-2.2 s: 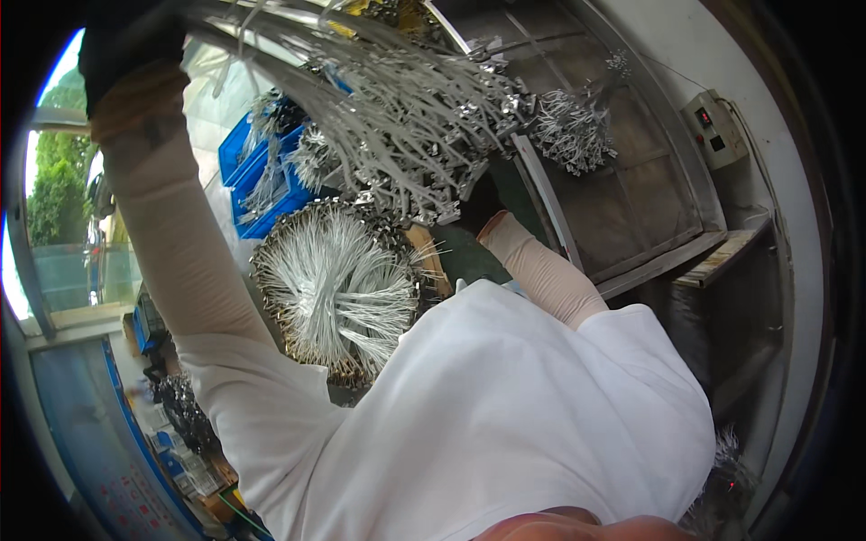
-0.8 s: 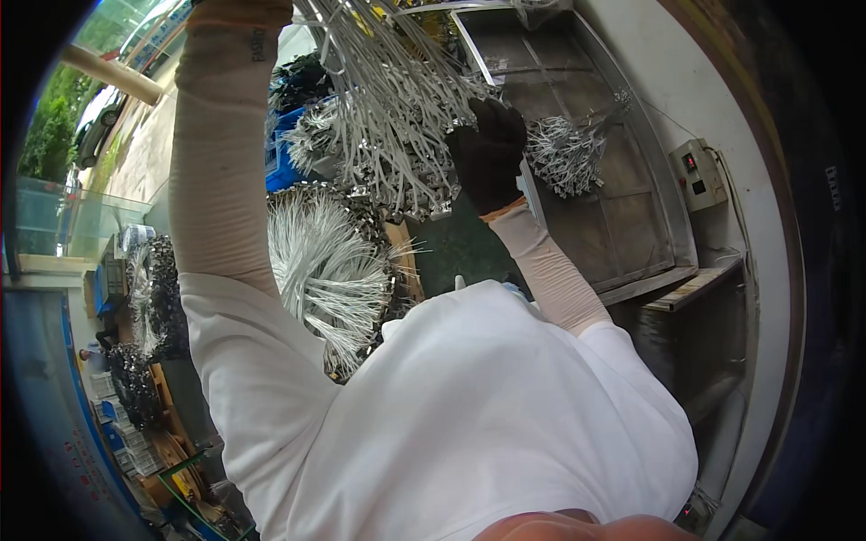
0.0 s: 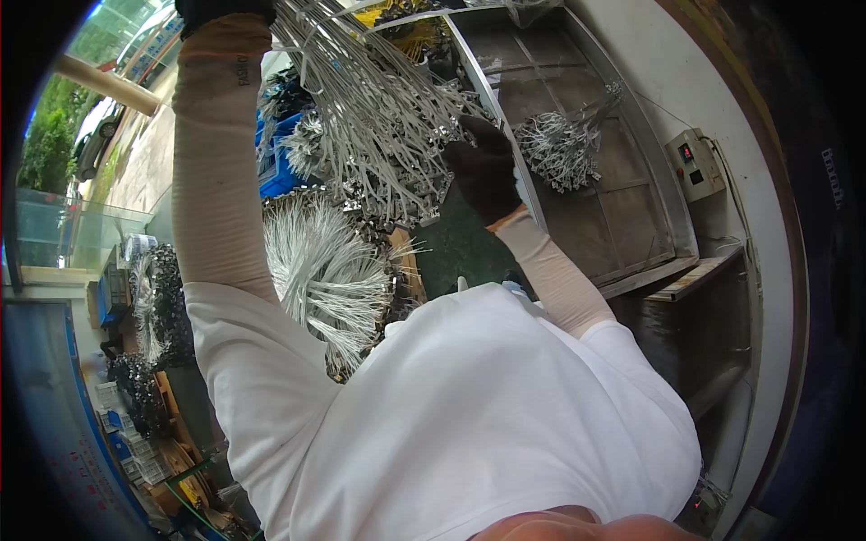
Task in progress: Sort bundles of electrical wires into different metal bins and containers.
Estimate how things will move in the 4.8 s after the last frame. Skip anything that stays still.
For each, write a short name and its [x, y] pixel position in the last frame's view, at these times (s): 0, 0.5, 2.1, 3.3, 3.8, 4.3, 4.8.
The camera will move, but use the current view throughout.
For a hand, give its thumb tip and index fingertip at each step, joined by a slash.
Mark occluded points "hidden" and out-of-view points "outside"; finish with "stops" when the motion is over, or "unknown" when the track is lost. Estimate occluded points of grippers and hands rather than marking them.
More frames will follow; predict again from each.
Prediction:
large bundle of silver wires with metal terminals: [363, 95] [363, 102] [343, 131] [341, 160] [347, 160] [368, 155] [362, 161]
left hand: outside outside outside [114, 54]/[144, 26] [116, 67]/[143, 38] [143, 65]/[160, 58] [133, 67]/[139, 62]
right hand: [454, 155]/[459, 140] [483, 157]/[459, 146] [499, 159]/[474, 152] [470, 163]/[468, 155] [473, 165]/[472, 158] [430, 116]/[419, 111] [457, 110]/[452, 99]

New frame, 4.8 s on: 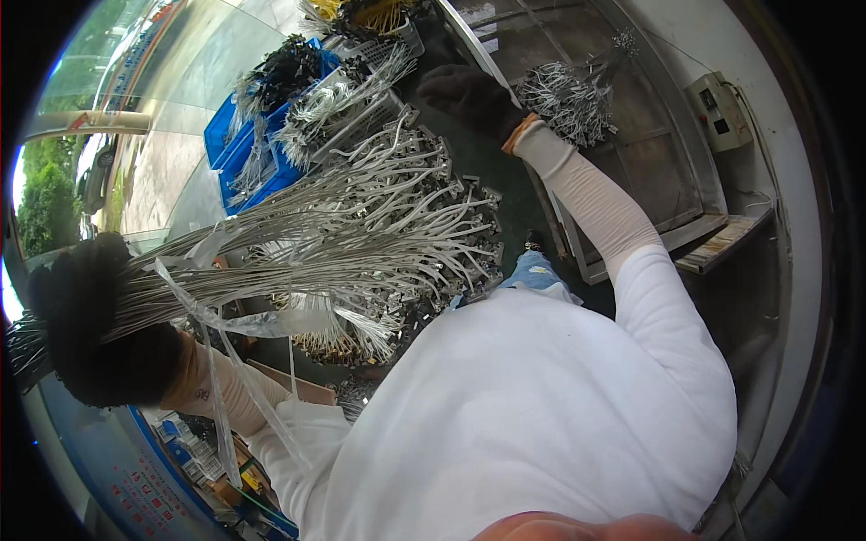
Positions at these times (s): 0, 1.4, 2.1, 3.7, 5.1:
large bundle of silver wires with metal terminals: [311, 243] [362, 242] [390, 188] [416, 189] [340, 216]
left hand: [60, 294]/[62, 274] [168, 84]/[189, 79] [250, 208]/[240, 169] [379, 241]/[371, 221] [363, 175]/[405, 176]
right hand: [431, 103]/[422, 91] outside outside [340, 3]/[366, 0] [104, 235]/[127, 232]

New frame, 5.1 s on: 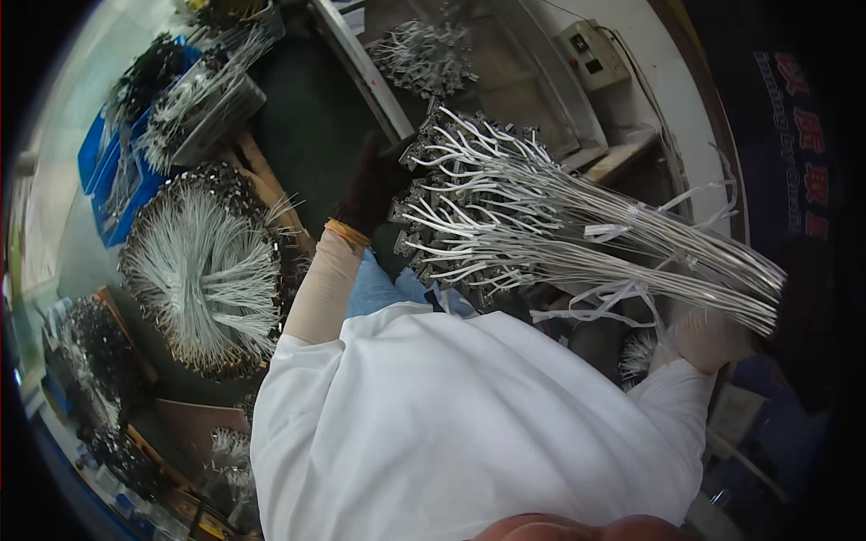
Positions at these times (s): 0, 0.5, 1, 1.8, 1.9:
large bundle of silver wires with metal terminals: [568, 227] [575, 351] [440, 468] outside outside
left hand: [377, 133]/[421, 139] [330, 155]/[368, 155] [277, 175]/[283, 170] [221, 237]/[228, 232] [231, 232]/[238, 226]

